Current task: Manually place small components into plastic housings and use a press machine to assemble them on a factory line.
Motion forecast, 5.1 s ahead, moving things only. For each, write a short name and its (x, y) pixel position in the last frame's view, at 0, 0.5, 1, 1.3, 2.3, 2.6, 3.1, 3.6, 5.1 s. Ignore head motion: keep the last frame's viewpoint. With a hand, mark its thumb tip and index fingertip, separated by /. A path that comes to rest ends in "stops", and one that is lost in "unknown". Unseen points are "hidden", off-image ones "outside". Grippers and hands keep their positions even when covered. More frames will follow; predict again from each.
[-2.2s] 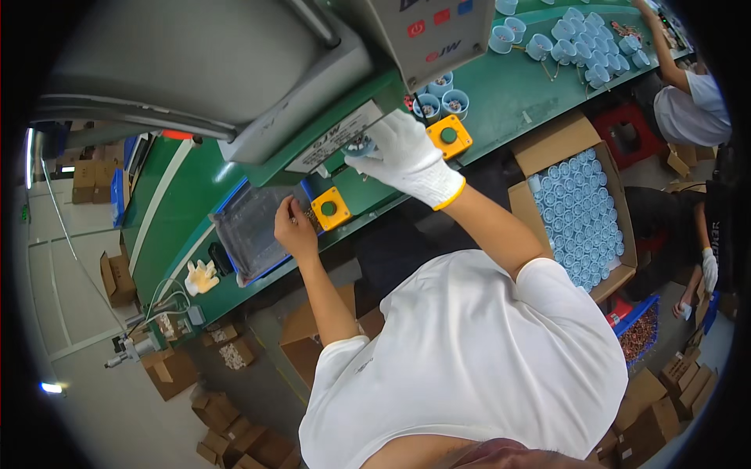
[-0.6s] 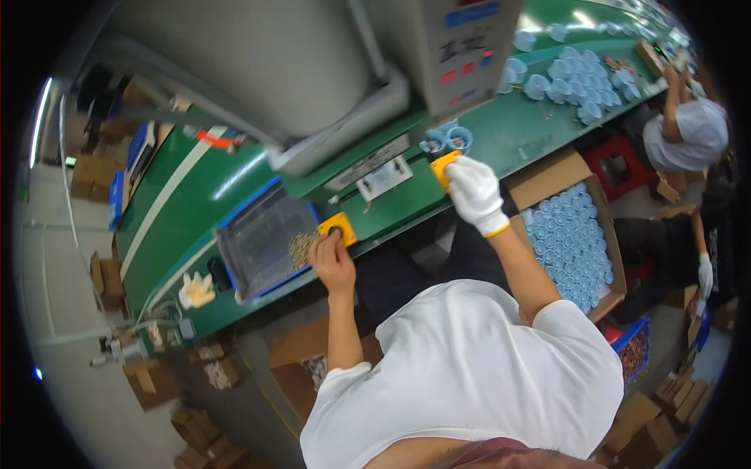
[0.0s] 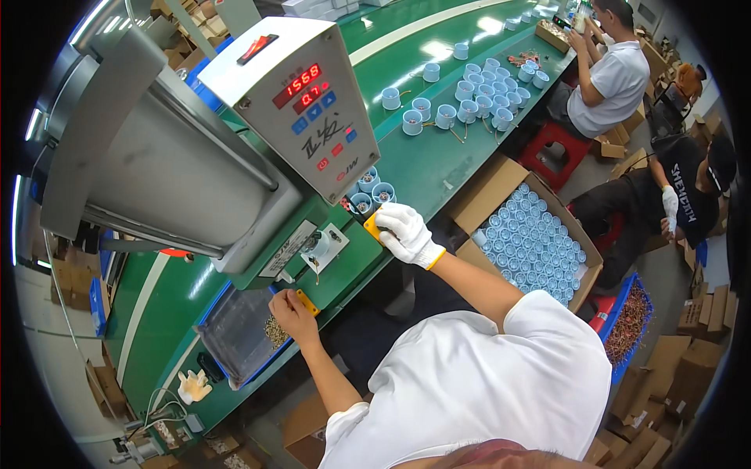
left hand: (290, 290)/(289, 290) (298, 290)/(293, 289) (288, 273)/(283, 270) (298, 243)/(290, 239) (311, 229)/(304, 227) (311, 229)/(305, 226) (311, 261)/(302, 253) (306, 300)/(303, 303) (286, 293)/(289, 308)
right hand: (387, 233)/(380, 221) (386, 234)/(381, 223) (385, 232)/(381, 222) (384, 232)/(380, 222) (386, 229)/(379, 219) (387, 230)/(381, 220) (389, 227)/(383, 216) (387, 223)/(379, 218) (328, 250)/(332, 218)

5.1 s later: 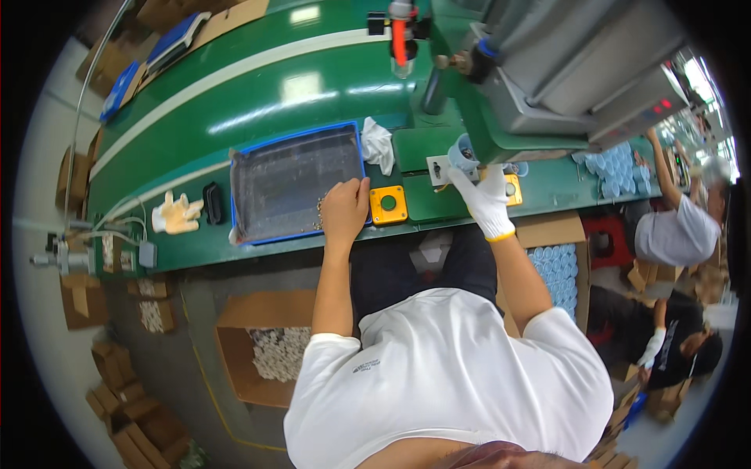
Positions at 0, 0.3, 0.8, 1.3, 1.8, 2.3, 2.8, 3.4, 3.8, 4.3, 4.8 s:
light blue plastic housing: (465, 154) (521, 168) (589, 144) (637, 129) stops
light blue plastic housing: (566, 135) (566, 135) (566, 135) (564, 136) (563, 147) (476, 163) (470, 164) (463, 165) stops
left hand: (368, 180)/(357, 197) (361, 182)/(349, 198) (341, 183)/(330, 199) (332, 178)/(320, 194) (324, 205)/(320, 200) (337, 203)/(331, 201) (371, 209)/(366, 208) (386, 202)/(380, 202) (400, 179)/(394, 180) (434, 162)/(431, 153) (454, 147)/(447, 137)
right hand: (449, 172)/(469, 149) (495, 154)/(513, 150) (503, 95)/(503, 89) (546, 137)/(557, 131) (551, 148)/(558, 143) (446, 166)/(467, 141) (440, 167)/(455, 151) (497, 192)/(503, 180) stops

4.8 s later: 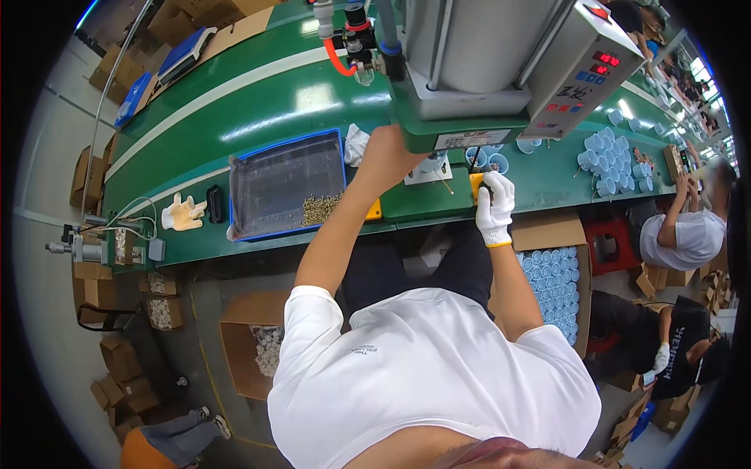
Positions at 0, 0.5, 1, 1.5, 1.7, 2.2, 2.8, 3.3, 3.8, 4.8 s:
light blue plastic housing: (374, 22) (374, 22) (374, 22) (374, 22) (374, 22) (374, 22) (374, 22) (374, 22) (374, 22) (266, 64)
left hand: (427, 147)/(420, 138) (440, 146)/(432, 125) (381, 207)/(374, 201) (331, 191)/(329, 187) (322, 184)/(318, 176) (339, 181)/(333, 193) (333, 185)/(326, 202) (329, 187)/(324, 205) (330, 190)/(326, 205) (368, 202)/(359, 216)
right hand: (483, 189)/(485, 176) (483, 186)/(486, 174) (488, 190)/(495, 176) (484, 191)/(492, 177) (480, 191)/(488, 176) (491, 193)/(497, 180) (425, 168)/(447, 142) (513, 115)/(518, 107) (538, 158)/(539, 150) (269, 48)/(276, 43)

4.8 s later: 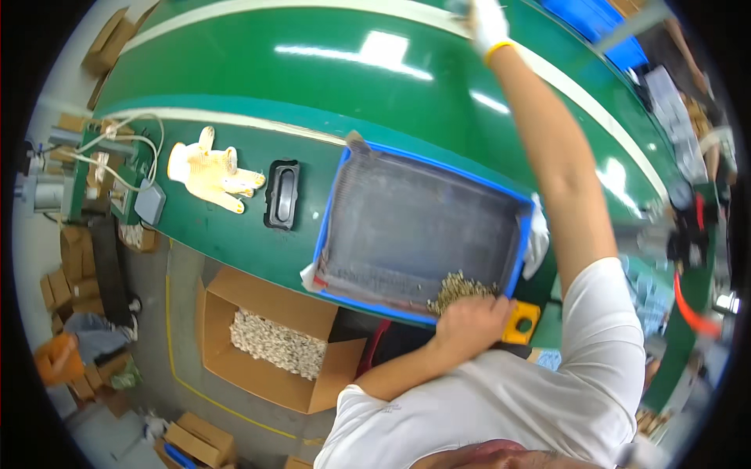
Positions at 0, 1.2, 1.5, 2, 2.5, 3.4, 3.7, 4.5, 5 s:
light blue plastic housing: hidden hidden (618, 297) (615, 344) (622, 340) (630, 360) stops
light blue plastic housing: (461, 8) hidden hidden hidden hidden hidden (693, 375) stops
left hand: (516, 305)/(498, 315) (479, 262)/(456, 272) (480, 262)/(457, 271) (506, 291)/(495, 291) (504, 301)/(507, 297) (500, 298)/(500, 292) (481, 269)/(476, 257) (471, 264)/(466, 260) (594, 309)/(591, 300)
right hand: outside (623, 233)/(637, 227) (624, 284)/(638, 277) (611, 338)/(621, 322) (595, 316)/(621, 302) (591, 327)/(599, 322) (590, 321)/(597, 318) stops

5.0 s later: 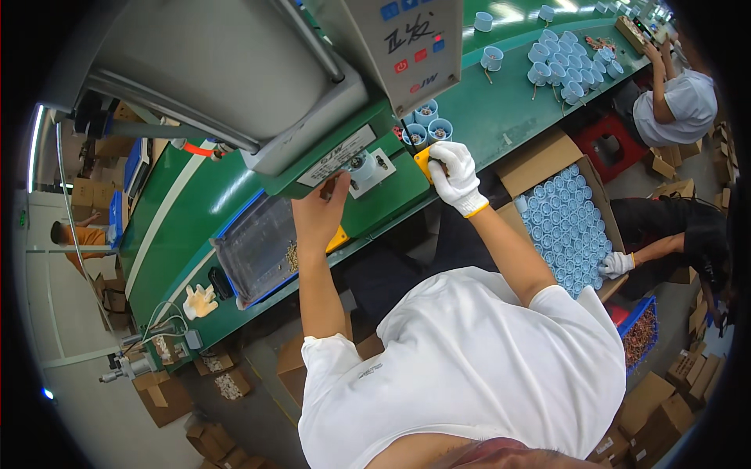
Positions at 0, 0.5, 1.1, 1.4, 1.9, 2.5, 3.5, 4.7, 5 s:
light blue plastic housing: (492, 59) (492, 59) (492, 59) (492, 59) (492, 59) (492, 59) hidden (482, 98) (369, 172)
left hand: (343, 175)/(340, 172) (349, 159)/(343, 151) (345, 174)/(342, 165) (334, 230)/(327, 227) (301, 236)/(296, 233) (311, 241)/(308, 239) (312, 239)/(308, 235) (303, 242)/(300, 243) (304, 241)/(301, 242)
right hand: (436, 162)/(433, 151) (436, 163)/(433, 152) (436, 166)/(436, 152) (438, 176)/(437, 155) (434, 173)/(436, 152) (435, 170)/(435, 152) (352, 178)/(361, 158) (458, 102)/(469, 78) (357, 183)/(361, 150)

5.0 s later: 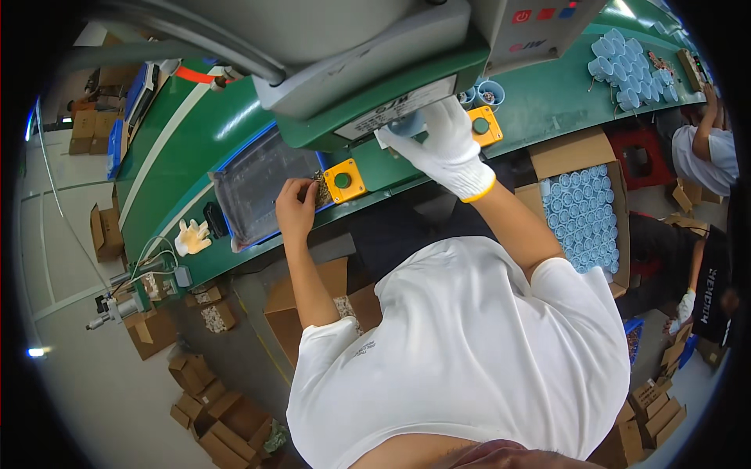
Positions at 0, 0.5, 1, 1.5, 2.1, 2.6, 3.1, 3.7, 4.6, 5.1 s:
left hand: (313, 184)/(309, 184) (315, 183)/(311, 184) (314, 184)/(311, 183) (338, 183)/(336, 182) (345, 150)/(339, 151) (346, 153)/(342, 150) (363, 133)/(357, 128) (382, 104)/(376, 88) (311, 172)/(307, 166) (321, 188)/(320, 183)
right hand: (390, 133)/(402, 97) (387, 127)/(401, 93) (387, 130)/(396, 95) (476, 137)/(471, 129) (471, 138)/(472, 122) (474, 134)/(474, 119) stops

